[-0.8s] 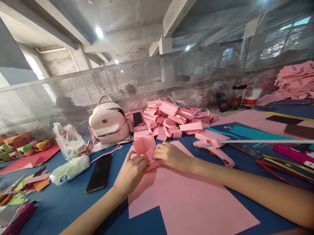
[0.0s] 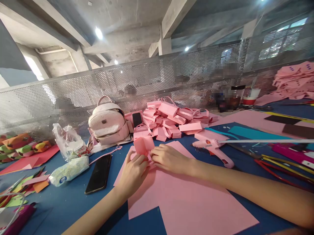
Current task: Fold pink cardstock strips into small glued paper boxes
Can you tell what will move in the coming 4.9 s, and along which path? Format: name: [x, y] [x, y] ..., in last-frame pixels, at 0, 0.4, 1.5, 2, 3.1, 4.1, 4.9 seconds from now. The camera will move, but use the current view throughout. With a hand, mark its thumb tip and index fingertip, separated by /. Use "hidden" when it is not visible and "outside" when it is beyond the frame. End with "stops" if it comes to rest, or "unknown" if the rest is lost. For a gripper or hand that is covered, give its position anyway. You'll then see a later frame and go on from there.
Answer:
pink cardstock box with flap: [145, 150] [146, 150] [148, 157] [145, 152] [152, 142] [151, 153] [148, 151]
left hand: [148, 164]/[149, 167] [148, 165]/[149, 168] [141, 172]/[147, 174] [144, 166]/[146, 170] [144, 155]/[134, 136] [147, 163]/[144, 151] [149, 164]/[152, 156]

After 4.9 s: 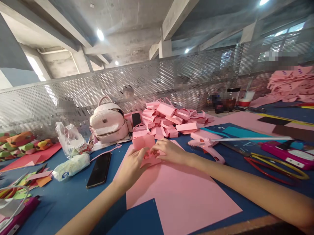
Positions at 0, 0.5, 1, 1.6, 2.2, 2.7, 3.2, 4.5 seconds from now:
pink cardstock box with flap: [146, 148] [147, 149] [148, 164] [142, 154] [143, 154] [144, 152] [141, 155] [128, 154]
left hand: [147, 161]/[150, 153] [146, 159]/[147, 167] [148, 169]/[155, 165] [151, 166]/[153, 165] [151, 164]/[152, 171] [153, 167]/[153, 171] [154, 168]/[154, 172] [144, 160]/[144, 167]
right hand: [157, 155]/[153, 155] [157, 154]/[157, 157] [164, 143]/[163, 146] [156, 158]/[151, 158] [155, 158]/[151, 158] [156, 156]/[152, 158] [158, 158]/[152, 159] [155, 153]/[160, 162]

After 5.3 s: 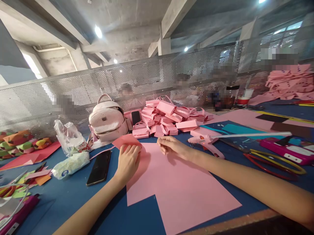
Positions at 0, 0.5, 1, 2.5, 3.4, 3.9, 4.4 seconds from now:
pink cardstock box with flap: [128, 143] [135, 145] stops
left hand: [138, 151]/[141, 151] [154, 160]/[152, 148] [159, 163]/[160, 163] [172, 201]/[179, 181] [169, 201]/[175, 192] [165, 180]/[159, 161] [215, 186]/[236, 190]
right hand: [157, 140]/[161, 147] [164, 131]/[148, 152] [154, 172]/[138, 170] [190, 198]/[176, 170] [154, 172]/[149, 154] [212, 183]/[196, 161] [198, 160]/[187, 151]

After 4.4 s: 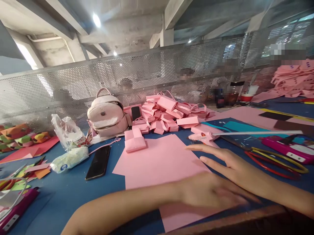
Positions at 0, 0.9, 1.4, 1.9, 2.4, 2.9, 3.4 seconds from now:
pink cardstock box with flap: [135, 141] [151, 148] [155, 147] [150, 142] [150, 146] [151, 157] [156, 169]
left hand: [216, 184]/[238, 189] [148, 158]/[156, 153] [153, 161]/[155, 152] [144, 150]/[143, 139] [138, 147]/[148, 147] [143, 153]/[150, 154] [152, 168]/[155, 157]
right hand: [199, 158]/[188, 149] [156, 159]/[150, 143] [161, 156]/[153, 148] [161, 148]/[155, 150] [161, 149]/[159, 154] [160, 150]/[164, 161] [162, 159]/[174, 167]

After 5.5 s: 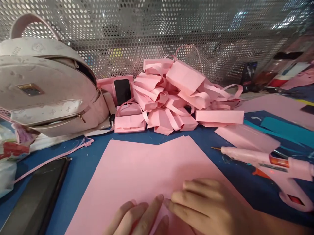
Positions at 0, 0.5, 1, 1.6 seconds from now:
pink cardstock box with flap: [172, 221] [176, 225] [174, 229] outside
right hand: [183, 211]/[167, 206] [177, 203]/[171, 208] [179, 215]/[177, 218] [182, 223]/[176, 219]

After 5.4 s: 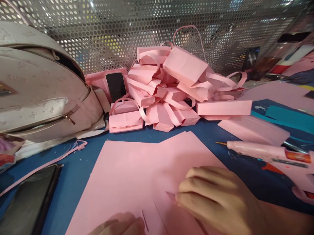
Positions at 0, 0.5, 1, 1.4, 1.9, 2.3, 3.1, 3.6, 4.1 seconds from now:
pink cardstock box with flap: [169, 217] [170, 222] outside outside outside outside outside outside outside
right hand: [181, 196]/[182, 202] [187, 211]/[183, 213] [190, 214]/[181, 214] [191, 220]/[182, 217] [188, 230]/[175, 214] [198, 222]/[202, 228] [207, 233]/[203, 227] [204, 234]/[204, 229] [210, 227]/[196, 226]

